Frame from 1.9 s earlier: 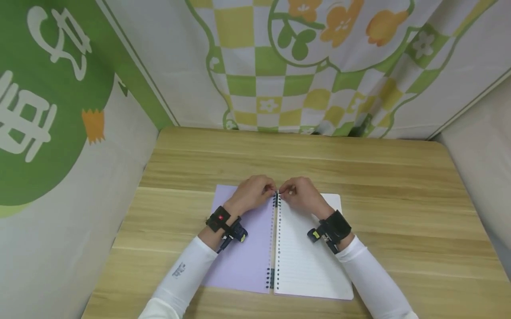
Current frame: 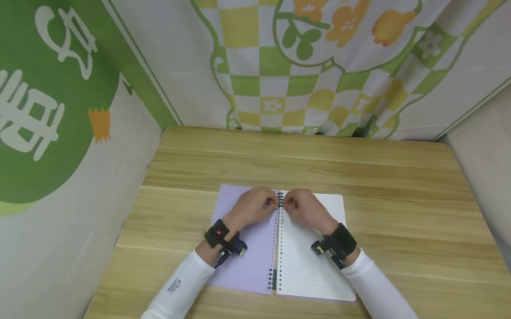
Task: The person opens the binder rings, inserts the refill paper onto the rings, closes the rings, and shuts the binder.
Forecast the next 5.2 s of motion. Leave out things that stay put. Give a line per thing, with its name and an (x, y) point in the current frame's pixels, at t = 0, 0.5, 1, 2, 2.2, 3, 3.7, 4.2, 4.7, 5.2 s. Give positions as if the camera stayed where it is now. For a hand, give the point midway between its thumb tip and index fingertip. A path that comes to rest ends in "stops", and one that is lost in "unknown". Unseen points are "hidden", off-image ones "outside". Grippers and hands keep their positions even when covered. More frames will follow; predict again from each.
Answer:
purple ring binder with lined paper: (278, 241) (278, 241) (278, 241) (278, 241) (278, 241) (279, 241) (278, 241) (278, 242) (279, 235) (277, 220)
left hand: (269, 206) (265, 223) (263, 265) (268, 266) (270, 266) (266, 285) (248, 252) (212, 232) (207, 248) (223, 245)
right hand: (277, 206) (279, 220) (272, 267) (271, 267) (272, 267) (274, 285) (269, 267) unknown

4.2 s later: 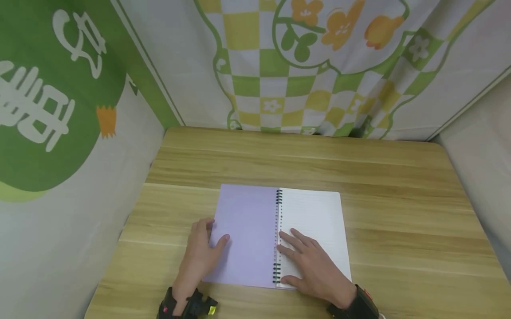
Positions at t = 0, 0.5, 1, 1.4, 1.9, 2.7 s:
purple ring binder with lined paper: (278, 237) (278, 230) (276, 215) (282, 214) (301, 216) (311, 215)
left hand: (214, 227) (209, 243) (224, 239) (246, 237) (287, 244) (283, 237)

